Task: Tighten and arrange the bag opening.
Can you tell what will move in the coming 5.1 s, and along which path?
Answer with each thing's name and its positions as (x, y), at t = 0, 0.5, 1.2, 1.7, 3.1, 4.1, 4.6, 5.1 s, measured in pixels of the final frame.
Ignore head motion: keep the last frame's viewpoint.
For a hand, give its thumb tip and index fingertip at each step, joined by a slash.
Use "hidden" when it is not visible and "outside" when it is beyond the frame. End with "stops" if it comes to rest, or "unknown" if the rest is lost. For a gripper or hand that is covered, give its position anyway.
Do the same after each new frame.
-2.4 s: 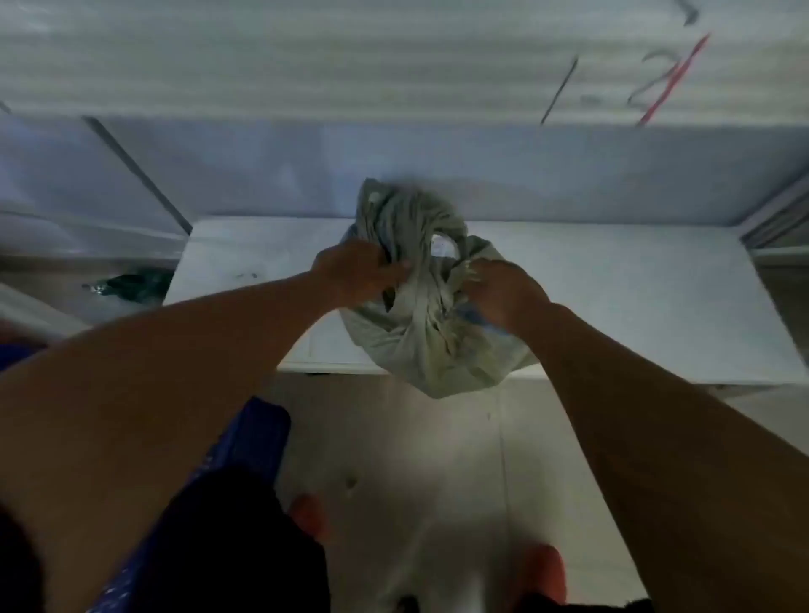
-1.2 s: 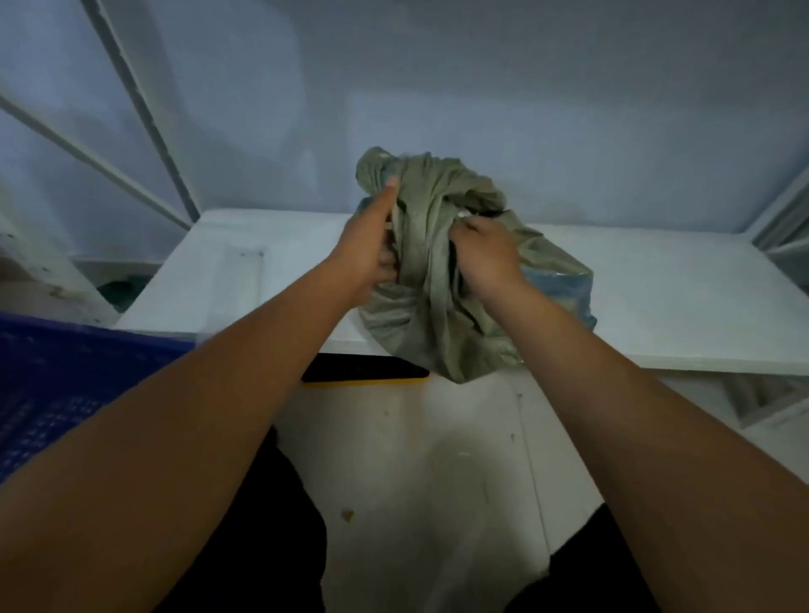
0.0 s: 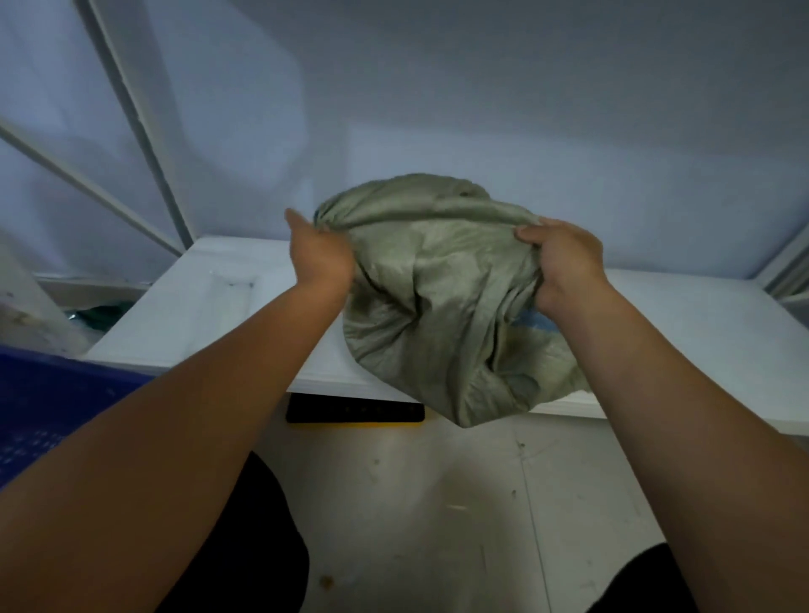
green woven sack: (442, 301) (444, 316) (452, 321) (444, 328) (451, 331) (435, 317) (456, 326) (463, 345)
left hand: (335, 230)/(299, 213) (421, 233)/(411, 228) (392, 264)/(408, 274) (373, 241)/(384, 259) (361, 250)/(361, 247) (379, 270)/(393, 273) (480, 292)/(498, 288) (503, 270)/(466, 238)
right hand: (506, 237)/(512, 226) (466, 239)/(440, 262) (507, 307)/(489, 308) (502, 253)/(490, 245) (543, 271)/(540, 271) (478, 225)/(468, 248) (457, 236)/(452, 231) (456, 243)/(461, 243)

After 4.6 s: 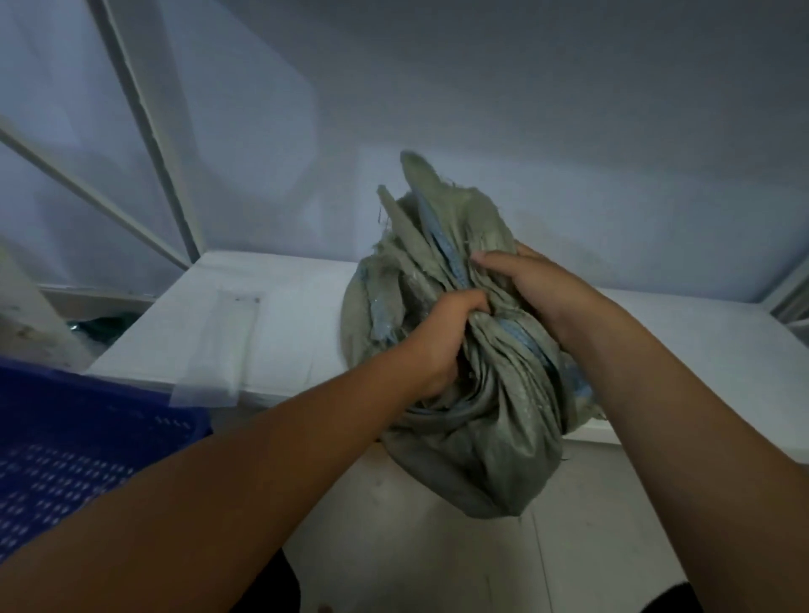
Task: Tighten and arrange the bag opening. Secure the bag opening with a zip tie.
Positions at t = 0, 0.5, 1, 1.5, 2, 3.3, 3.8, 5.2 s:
green woven sack: (468, 348) (474, 367) (474, 367) (468, 359) (463, 353) (462, 367) (465, 368) (475, 340)
left hand: (493, 315)/(511, 310) (517, 293)/(479, 260) (509, 358)/(533, 360) (520, 318)/(509, 312) (509, 373)/(514, 360) (332, 376)/(308, 370) (310, 357)/(314, 368) (424, 276)/(430, 282)
right hand: (470, 257)/(464, 251) (469, 264)/(472, 263) (492, 220)/(472, 240) (447, 278)/(435, 282) (444, 276)/(435, 281) (458, 300)/(450, 298) (459, 301)/(458, 300) (471, 252)/(479, 246)

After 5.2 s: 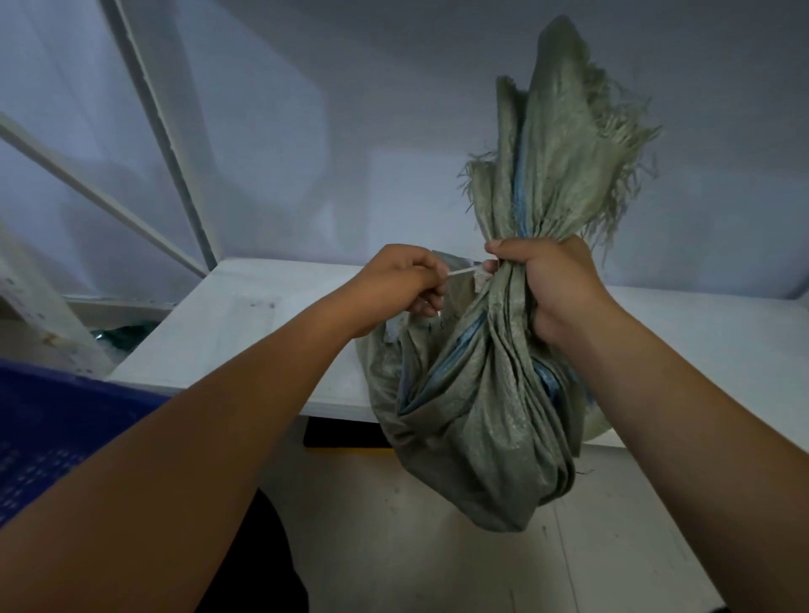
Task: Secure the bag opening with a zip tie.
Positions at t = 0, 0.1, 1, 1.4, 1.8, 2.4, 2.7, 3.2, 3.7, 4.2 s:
white zip tie: (460, 270) (462, 271) (465, 270) (453, 259) (473, 268) (470, 275) (470, 274) (467, 268) (485, 262) (478, 276)
left hand: (439, 276)/(446, 282) (443, 276)/(453, 280) (459, 268)/(455, 275) (460, 259)/(463, 271) (457, 275)/(468, 277) (466, 286)/(469, 289) (469, 291)/(470, 291) (464, 276)/(464, 289) (478, 256)/(480, 270) (507, 275)/(514, 286)
right hand: (487, 250)/(496, 244) (484, 257)/(495, 250) (477, 270)/(493, 259) (475, 260)/(491, 250) (474, 265)/(492, 255) (476, 272)/(489, 261) (473, 273)/(487, 259) (463, 268)/(482, 263) (484, 258)/(495, 254) (508, 267)/(518, 261)

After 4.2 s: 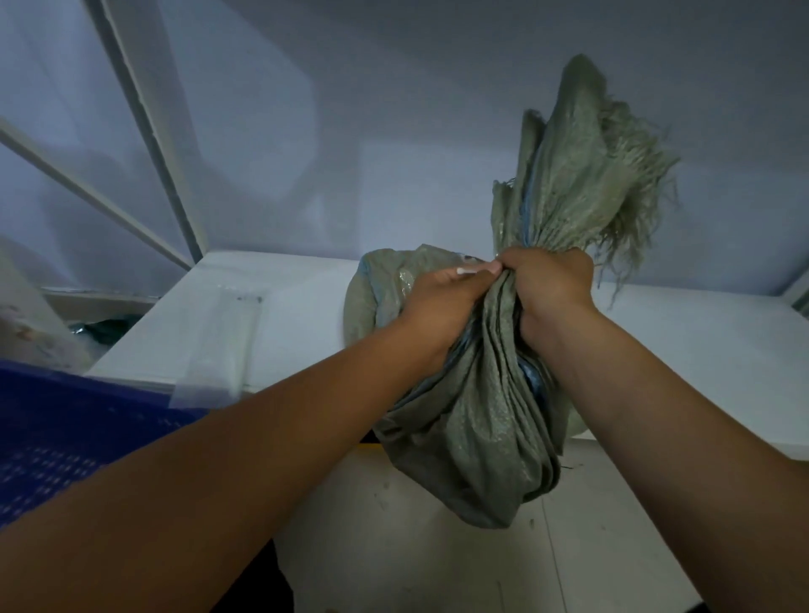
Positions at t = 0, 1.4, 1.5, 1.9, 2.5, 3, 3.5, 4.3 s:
green woven sack: (487, 348) (484, 352) (484, 352) (470, 348) (459, 345) (455, 340) (458, 341) (463, 350)
white zip tie: (469, 269) (441, 272) (437, 270) (411, 272) (385, 268) (382, 253) (449, 247) (441, 237)
left hand: (498, 269)/(505, 280) (510, 236)/(484, 262) (513, 244)/(481, 262) (469, 271)/(458, 269) (438, 269)/(438, 262) (439, 254)/(438, 254) (445, 257)/(445, 257) (447, 269)/(459, 257)
right hand: (499, 261)/(509, 255) (473, 216)/(467, 233) (483, 202)/(473, 221) (484, 246)/(470, 247) (456, 261)/(442, 242) (465, 239)/(502, 233) (456, 235)/(470, 236) (456, 247)/(452, 230)

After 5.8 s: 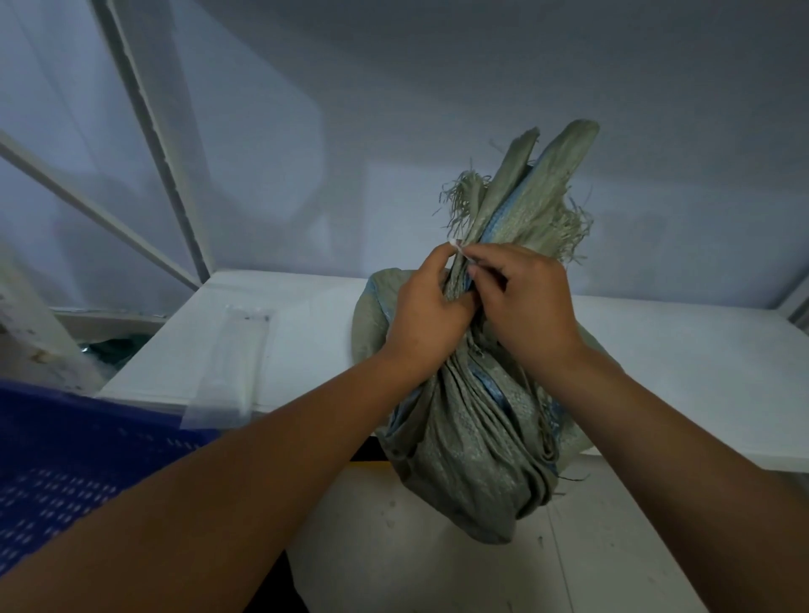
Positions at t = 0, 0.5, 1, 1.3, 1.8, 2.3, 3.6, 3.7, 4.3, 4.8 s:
white zip tie: (459, 248) (467, 250) (467, 258) (474, 266) (469, 267) (464, 262) (483, 293) (480, 293) (472, 294) (478, 302)
left hand: (465, 290)/(468, 247) (467, 291)/(480, 248) (465, 298)/(480, 263) (467, 304)/(485, 278) (465, 266)/(485, 285) (460, 265)/(475, 272) (459, 291)/(463, 301) (456, 292)/(460, 301) (444, 285)/(454, 299) (456, 281)/(467, 283)
right hand: (476, 264)/(462, 238) (485, 261)/(470, 238) (488, 268)/(473, 250) (482, 270)/(474, 257) (477, 273)/(464, 262) (470, 271)/(478, 263) (465, 266)/(503, 274) (464, 269)/(502, 275) (475, 299)/(478, 302) (467, 291)/(458, 297)

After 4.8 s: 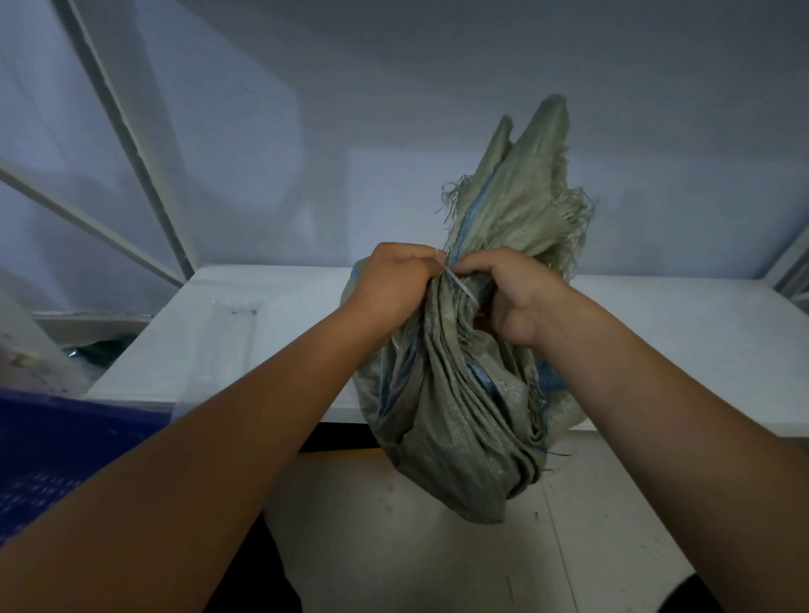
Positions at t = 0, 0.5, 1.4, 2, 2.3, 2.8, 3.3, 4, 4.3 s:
white zip tie: (459, 283) (462, 282) (477, 268) (467, 273) (461, 269) (469, 266) (479, 282) (441, 264) (444, 258)
left hand: (436, 264)/(448, 265) (440, 271)/(451, 281) (488, 280)/(483, 300) (494, 289)/(471, 304) (485, 283)/(463, 297) (483, 273)/(466, 287) (459, 260)/(461, 268) (429, 255)/(432, 266) (423, 247)/(429, 256)
right hand: (447, 273)/(438, 279) (449, 260)/(473, 256) (474, 254)/(490, 246) (472, 258)/(494, 249) (466, 250)/(485, 243) (472, 248)/(490, 240) (481, 245)/(508, 236) (454, 248)/(495, 230) (431, 254)/(477, 241)

